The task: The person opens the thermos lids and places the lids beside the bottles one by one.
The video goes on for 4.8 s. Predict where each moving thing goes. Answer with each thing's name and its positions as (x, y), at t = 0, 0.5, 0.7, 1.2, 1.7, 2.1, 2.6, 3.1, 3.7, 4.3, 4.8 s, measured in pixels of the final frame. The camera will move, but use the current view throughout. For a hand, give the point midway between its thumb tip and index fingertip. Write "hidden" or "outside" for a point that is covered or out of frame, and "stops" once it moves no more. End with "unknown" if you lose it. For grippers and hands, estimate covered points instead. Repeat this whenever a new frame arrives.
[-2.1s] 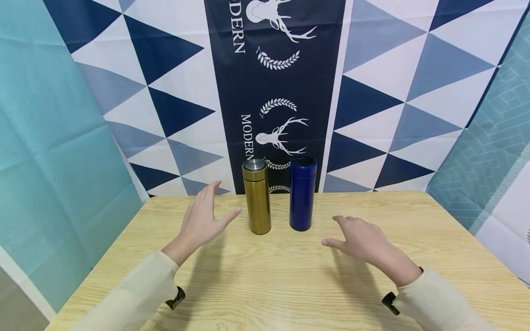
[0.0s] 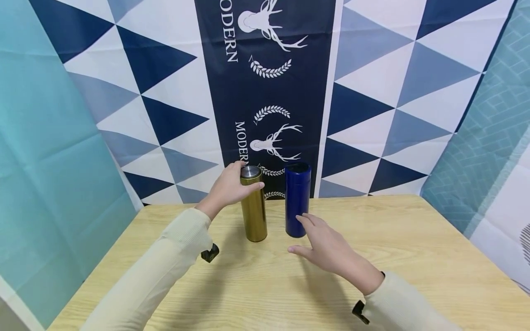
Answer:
gold thermos bottle: (254, 211) (254, 211) (253, 213) (262, 230) (275, 247) (276, 259) (270, 268) stops
gold thermos lid with silver top: (251, 176) (250, 176) (250, 179) (263, 192) (276, 208) (273, 218) (267, 227) stops
left hand: (262, 172) (261, 171) (263, 175) (277, 194) (291, 210) (289, 218) (282, 226) (278, 221) (278, 224) stops
right hand: (302, 231) (299, 234) (297, 234) (293, 236) (284, 237) (279, 242) (274, 253) stops

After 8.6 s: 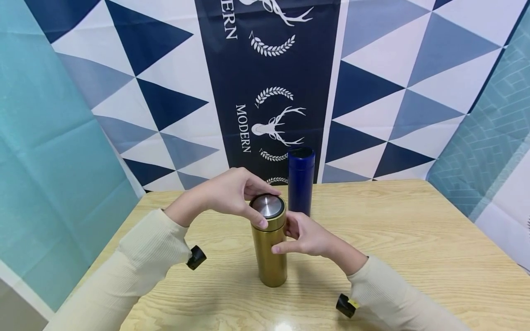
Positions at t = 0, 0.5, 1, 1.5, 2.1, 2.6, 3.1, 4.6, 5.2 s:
left hand: (282, 211) (283, 211) (283, 209) (281, 207) (274, 202) (278, 206) stops

